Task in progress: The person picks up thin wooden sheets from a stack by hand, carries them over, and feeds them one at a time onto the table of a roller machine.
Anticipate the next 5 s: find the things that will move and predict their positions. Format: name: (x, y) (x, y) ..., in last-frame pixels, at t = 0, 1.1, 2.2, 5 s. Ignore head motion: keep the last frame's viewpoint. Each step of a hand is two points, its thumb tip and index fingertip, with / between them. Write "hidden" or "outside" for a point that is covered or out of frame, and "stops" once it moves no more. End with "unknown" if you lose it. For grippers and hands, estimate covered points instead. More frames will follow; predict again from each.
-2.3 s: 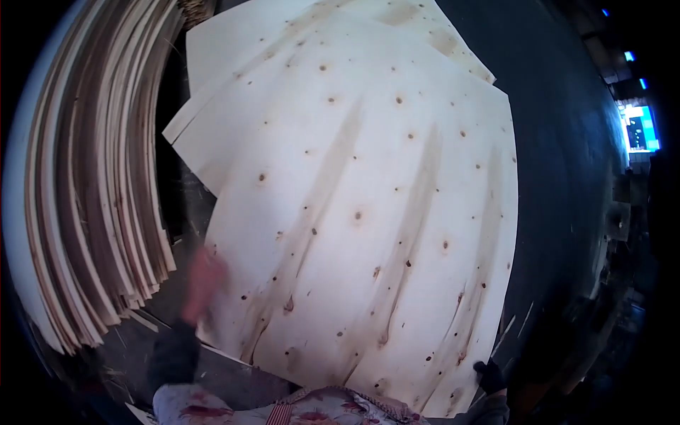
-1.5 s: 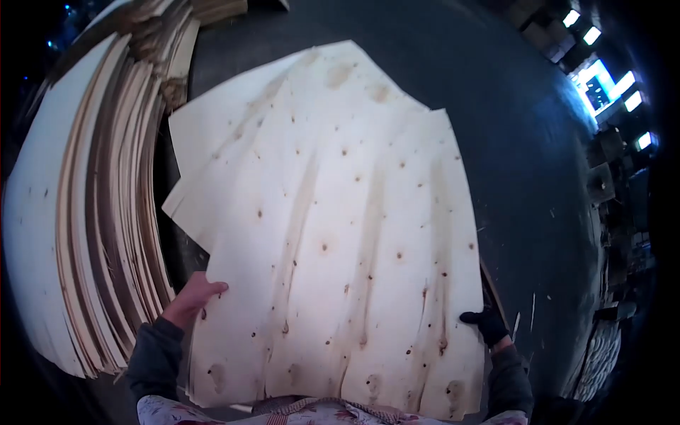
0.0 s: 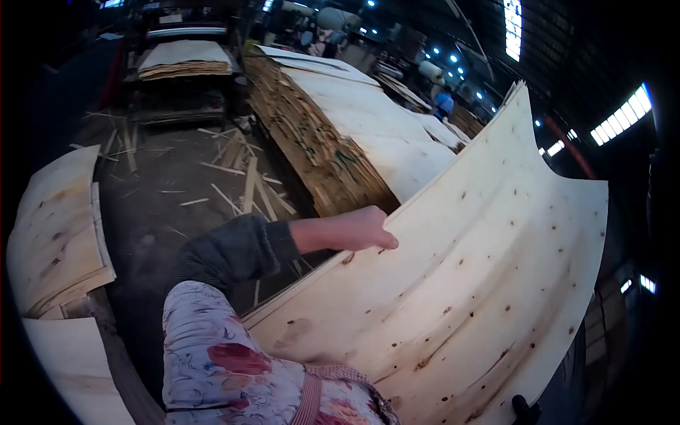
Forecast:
bunch of pale veneer sheets with dark knots and long streaks: (462, 287) (436, 253) (374, 236) hidden
left hand: (393, 243)/(379, 243) (363, 322)/(344, 316) (230, 325)/(224, 325) outside
right hand: (520, 385)/(524, 380) (480, 267)/(476, 256) (438, 248)/(432, 248) outside

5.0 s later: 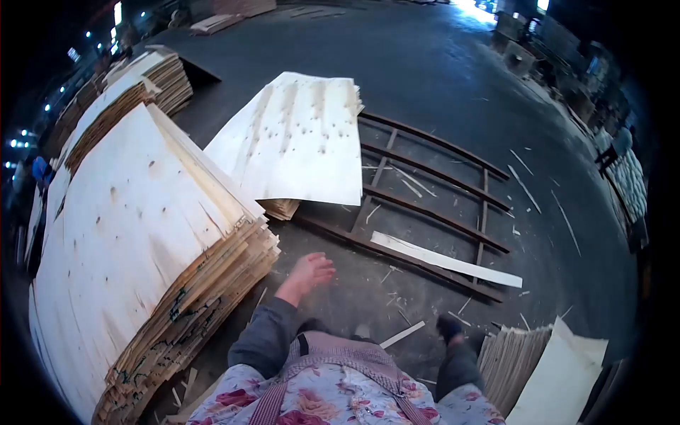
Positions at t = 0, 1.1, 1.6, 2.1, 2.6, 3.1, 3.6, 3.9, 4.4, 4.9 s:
bunch of pale veneer sheets with clustered brown knots: (295, 136) (300, 142) (287, 124) (266, 151) (254, 149) (250, 144) (281, 138) (304, 156) (278, 157) (295, 93)
left hand: (325, 259)/(326, 255) (289, 200)/(295, 202) (259, 194)/(260, 195) (247, 197)/(246, 205) (246, 192)/(248, 195) (246, 198)/(248, 201) (269, 213)/(261, 215) (268, 224)/(259, 227) (288, 217)/(289, 218) (272, 191)/(267, 196)
right hand: (440, 322)/(439, 324) (357, 188)/(362, 188) (342, 187)/(344, 189) (273, 194)/(276, 194) (276, 182)/(277, 185) (271, 182)/(271, 184) (350, 155)/(353, 157) (385, 150)/(387, 149) (378, 150)/(381, 149) (407, 93)/(401, 93)

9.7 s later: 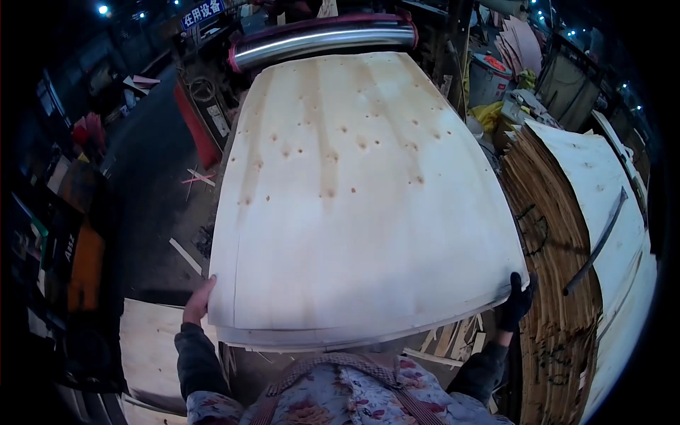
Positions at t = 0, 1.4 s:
left hand: (215, 277)/(221, 280) (249, 286)/(235, 275)
right hand: (513, 274)/(529, 267) (448, 275)/(461, 262)

